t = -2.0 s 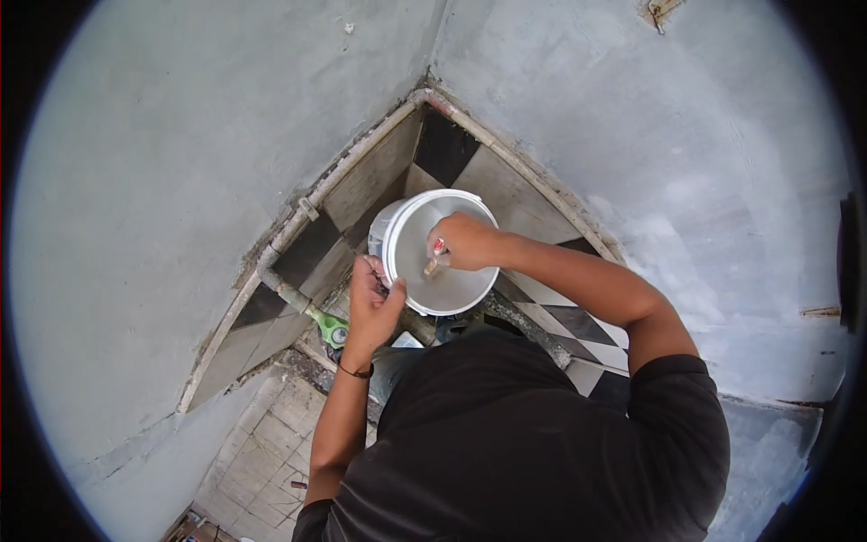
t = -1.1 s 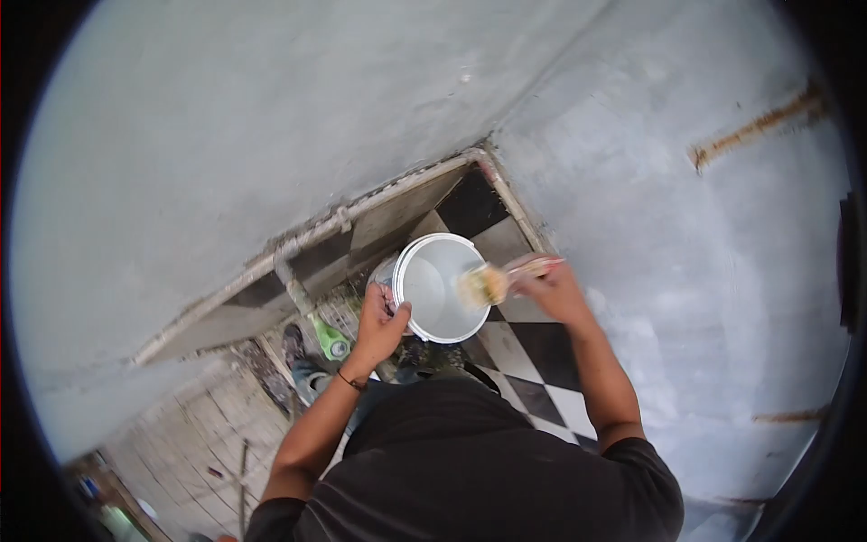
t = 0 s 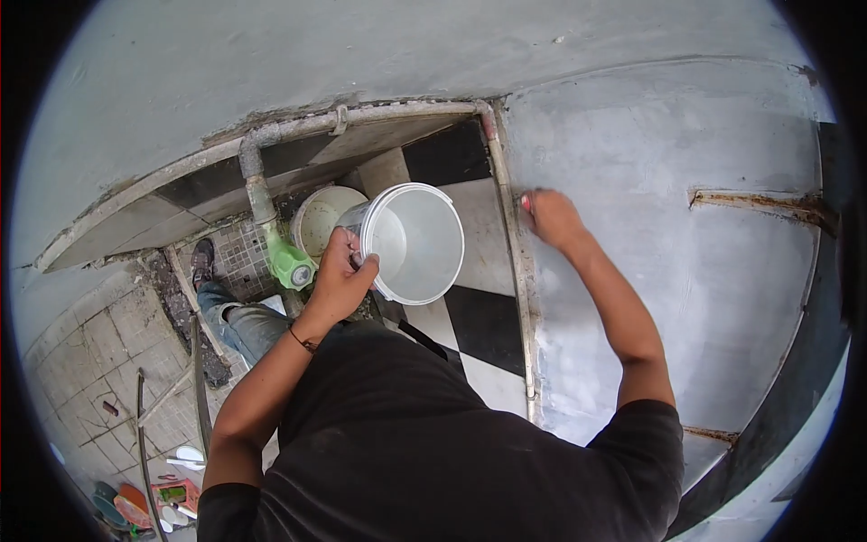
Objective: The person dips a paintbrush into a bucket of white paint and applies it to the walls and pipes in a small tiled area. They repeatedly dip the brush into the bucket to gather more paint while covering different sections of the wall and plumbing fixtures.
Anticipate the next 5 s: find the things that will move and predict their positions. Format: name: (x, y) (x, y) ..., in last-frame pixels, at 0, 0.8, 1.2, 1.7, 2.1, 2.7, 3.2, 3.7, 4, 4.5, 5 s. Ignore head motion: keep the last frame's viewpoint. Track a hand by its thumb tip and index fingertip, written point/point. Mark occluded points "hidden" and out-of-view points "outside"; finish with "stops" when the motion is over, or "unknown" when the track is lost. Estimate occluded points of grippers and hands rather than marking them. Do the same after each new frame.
white paint bucket: (406, 243) (416, 244) (410, 247) (397, 245) (405, 245) (399, 243) (409, 249) (401, 249) (405, 249) (429, 252) (467, 259)
paintbrush with red-tipped handle: (527, 203) (528, 298) (506, 207) (498, 144) (500, 130) (493, 135) (516, 124) (515, 197) (490, 126) (526, 252) (531, 281)
left hand: (373, 256)/(360, 247) (385, 256)/(370, 247) (379, 259)/(364, 250) (367, 261)/(354, 252) (377, 257)/(361, 248) (370, 259)/(355, 250) (383, 263)/(367, 253) (373, 265)/(357, 255) (376, 266)/(360, 255) (390, 263)/(379, 252) (429, 254)/(421, 244)
right hand: (528, 208)/(530, 206) (510, 311)/(515, 304) (514, 212)/(517, 214) (492, 157)/(490, 151) (497, 157)/(495, 146) (483, 151)/(486, 148) (504, 147)/(502, 129) (502, 214)/(504, 208) (478, 151)/(481, 145) (511, 274)/(516, 266) (516, 305)/(523, 294)

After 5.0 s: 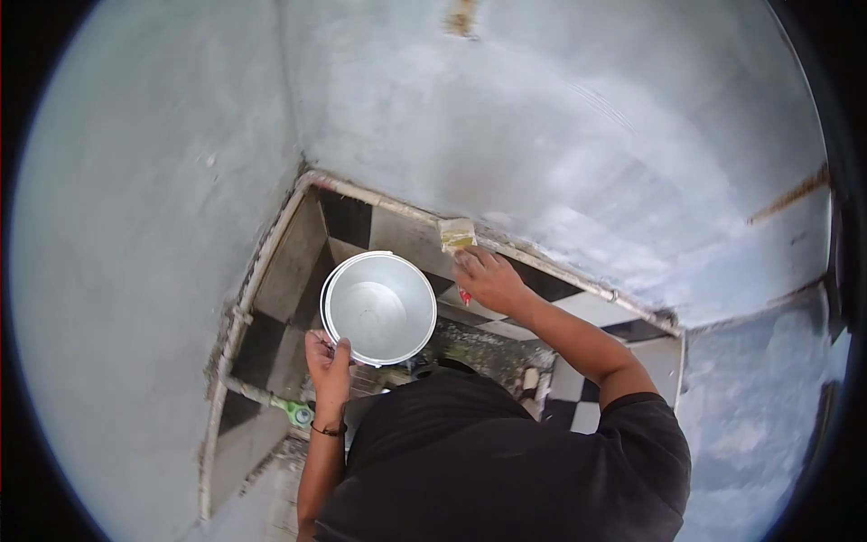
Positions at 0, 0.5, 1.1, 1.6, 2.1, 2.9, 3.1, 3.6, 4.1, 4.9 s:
white paint bucket: (378, 308) (400, 300) (410, 310) (436, 306) (474, 300) (467, 323) (472, 322) (452, 305) (476, 306) (426, 296)
paintbrush with red-tipped handle: (461, 252) (565, 293) (581, 296) (586, 308) (522, 323) (451, 318) (445, 318) (495, 315) (499, 316) (599, 313)
left hand: (345, 338)/(333, 338) (356, 319)/(348, 315) (369, 321)/(362, 314) (397, 310)/(390, 302) (436, 308)/(427, 301) (437, 346)/(428, 335) (442, 346)/(433, 335) (417, 321)/(407, 315) (440, 321)/(430, 315) (389, 308)/(380, 304)
right hand: (469, 282)/(463, 270) (552, 313)/(557, 299) (575, 307)/(581, 302) (581, 316)/(587, 314) (526, 330)/(528, 323) (448, 316)/(459, 313) (444, 314)/(455, 313) (506, 315)/(503, 319) (516, 322)/(514, 320) (599, 322)/(597, 324)

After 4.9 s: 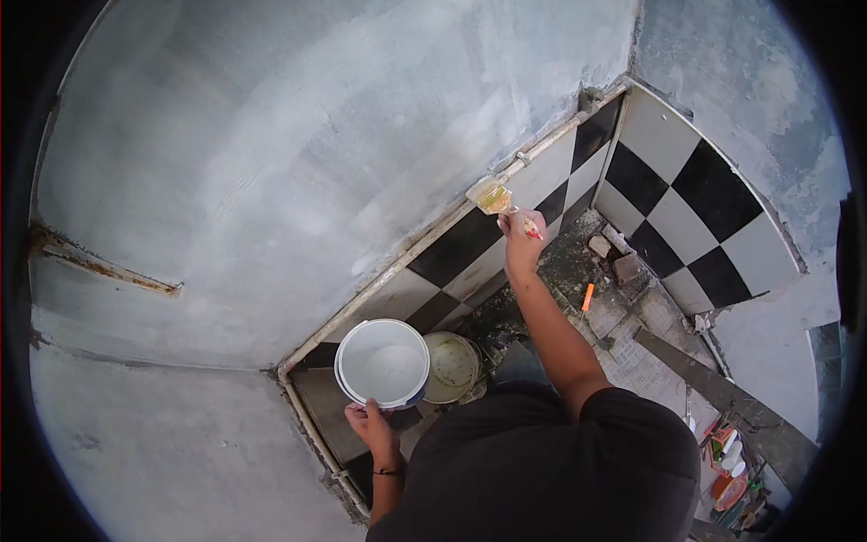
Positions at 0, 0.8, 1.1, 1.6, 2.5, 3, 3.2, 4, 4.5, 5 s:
white paint bucket: (382, 364) (379, 365) (380, 361) (383, 361) (377, 375) (372, 383) (370, 383) (369, 397) (379, 390) (378, 389)
paintbrush with red-tipped handle: (503, 206) (532, 174) (498, 199) (510, 185) (437, 234) (415, 263) (428, 265) (389, 385) (388, 390) (380, 383)
left hand: (368, 399)/(363, 403) (365, 399)/(359, 402) (365, 396)/(359, 399) (366, 395)/(361, 398) (366, 407)/(360, 411) (363, 415)/(359, 421) (365, 414)/(360, 418) (377, 421)/(367, 427) (385, 417)/(373, 423) (386, 411)/(378, 417)
right hand: (512, 212)/(513, 214) (542, 176)/(543, 179) (506, 205)/(509, 207) (507, 203)/(509, 200) (445, 254)/(444, 249) (427, 279)/(416, 273) (445, 284)/(436, 278) (383, 387)/(383, 376) (380, 393)/(386, 378) (376, 375)/(377, 369)

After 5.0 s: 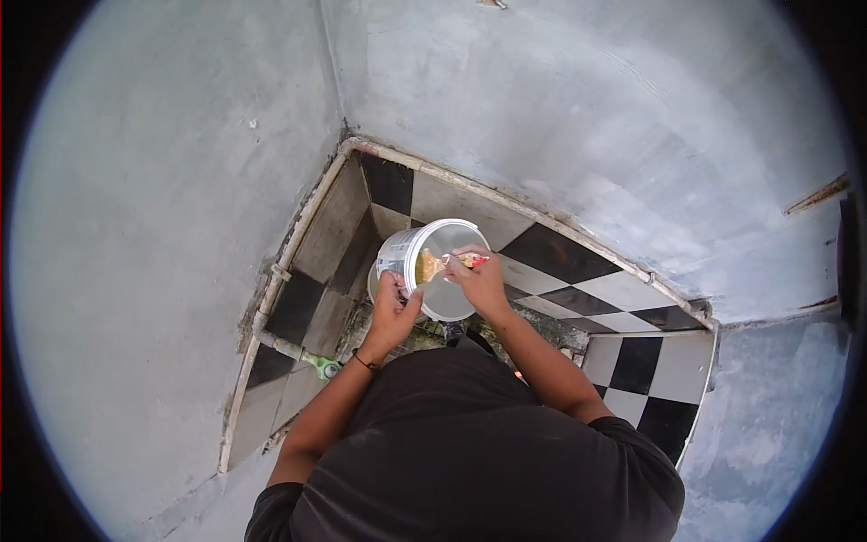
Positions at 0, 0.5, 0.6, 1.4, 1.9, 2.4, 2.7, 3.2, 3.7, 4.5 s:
white paint bucket: (436, 268) (418, 289) (424, 290) (433, 317) (418, 328) (429, 332) (428, 330) (427, 329) (431, 329) (495, 308)
paintbrush with red-tipped handle: (442, 266) (529, 265) (536, 243) (539, 221) (531, 230) (550, 254) (475, 225) (533, 251) (481, 216) (591, 273)
left hand: (416, 289)/(402, 284) (392, 313)/(379, 310) (400, 315)/(387, 313) (432, 340)/(421, 342) (420, 350)/(410, 352) (428, 354)/(418, 356) (429, 354)/(418, 356) (426, 352)/(417, 355) (429, 353)/(418, 355) (472, 332)/(461, 331)
right hand: (451, 258)/(453, 255) (549, 271)/(550, 265) (551, 250)/(553, 241) (543, 233)/(543, 224) (543, 262)/(537, 253) (554, 267)/(553, 260) (490, 247)/(487, 241) (535, 255)/(534, 247) (494, 243)/(488, 235) (591, 309)/(590, 295)

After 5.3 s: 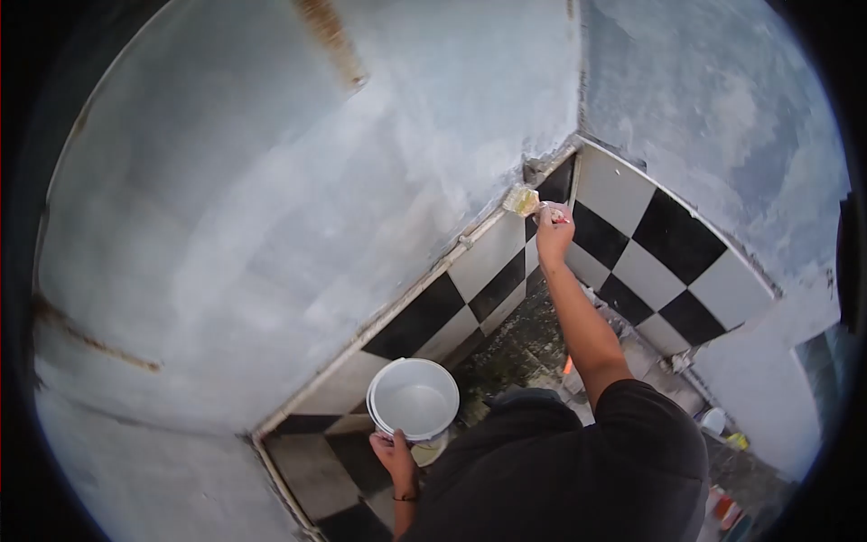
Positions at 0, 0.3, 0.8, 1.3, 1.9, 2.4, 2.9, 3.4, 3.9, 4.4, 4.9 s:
white paint bucket: (413, 400) (416, 383) (433, 352) (454, 362) (445, 357) (450, 346) (446, 348) (443, 355) (449, 351) (447, 356) (444, 361)
paintbrush with red-tipped handle: (534, 206) (513, 215) (461, 329) (456, 364) (459, 346) (541, 220) (502, 237) (530, 200) (531, 201) (532, 207) (482, 244)
left hand: (398, 430)/(390, 435) (396, 413)/(387, 416) (408, 380)/(399, 380) (435, 385)/(422, 385) (429, 387)/(417, 387) (423, 376)/(417, 373) (419, 374)/(412, 373) (418, 382)/(411, 379) (424, 378)/(416, 378) (422, 384)/(415, 384) (420, 389)/(412, 389)
right hand: (542, 205)/(543, 206) (522, 215)/(522, 217) (471, 327)/(470, 319) (457, 371)/(460, 363) (464, 336)/(470, 340) (566, 220)/(557, 224) (521, 227)/(515, 233) (535, 208)/(534, 204) (535, 214)/(534, 207) (538, 217)/(533, 216) (499, 247)/(494, 246)

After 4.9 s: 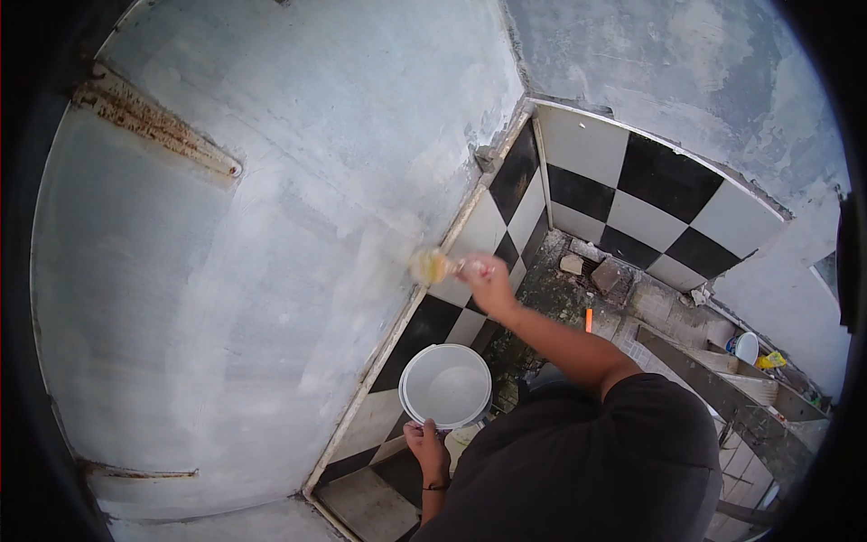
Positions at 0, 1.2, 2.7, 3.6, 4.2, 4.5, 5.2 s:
white paint bucket: (446, 388) (440, 397) (438, 389) (436, 385) (427, 383) (438, 389) (441, 382)
paintbrush with red-tipped handle: (446, 267) (430, 304) (480, 198) (467, 242) (423, 371) (447, 388) (427, 393)
right hand: (465, 264)/(459, 264) (449, 317)/(444, 314) (491, 208)/(489, 199) (483, 251)/(478, 243) (425, 374)/(422, 366) (447, 389)/(449, 379) (427, 396)/(433, 387)

